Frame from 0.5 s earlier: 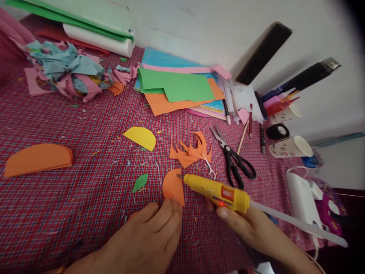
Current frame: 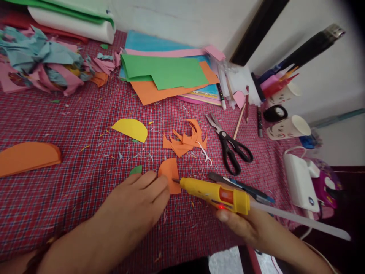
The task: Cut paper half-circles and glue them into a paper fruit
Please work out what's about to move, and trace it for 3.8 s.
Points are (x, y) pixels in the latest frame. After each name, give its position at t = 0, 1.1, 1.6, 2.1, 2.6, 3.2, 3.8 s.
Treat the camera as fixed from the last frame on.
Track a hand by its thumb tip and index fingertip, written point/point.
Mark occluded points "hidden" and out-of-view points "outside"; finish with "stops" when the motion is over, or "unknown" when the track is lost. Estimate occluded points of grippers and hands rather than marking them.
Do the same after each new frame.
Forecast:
yellow hot glue gun: (218, 196) (215, 177) (211, 193) (223, 207) (268, 197) (261, 168) (262, 168)
folded orange paper half-circle: hidden hidden hidden hidden hidden (147, 231) outside
left hand: (152, 197)/(167, 196) (150, 212)/(168, 198) (145, 191)/(160, 182) (148, 175)/(163, 172) (149, 174)/(166, 170) (138, 161)/(190, 178) unknown
right hand: (215, 215)/(204, 198) (208, 190)/(195, 180) (202, 209)/(200, 206) (215, 224)/(214, 226) (243, 207)/(246, 186) (266, 190)/(267, 180) outside/(197, 273)

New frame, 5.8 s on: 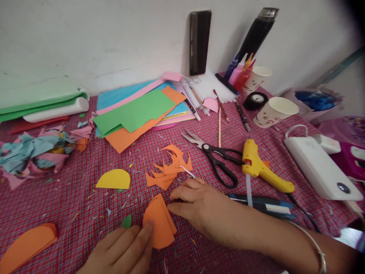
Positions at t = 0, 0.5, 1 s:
right hand: (179, 217)/(167, 213) (180, 216)/(166, 210) (177, 209)/(162, 204)

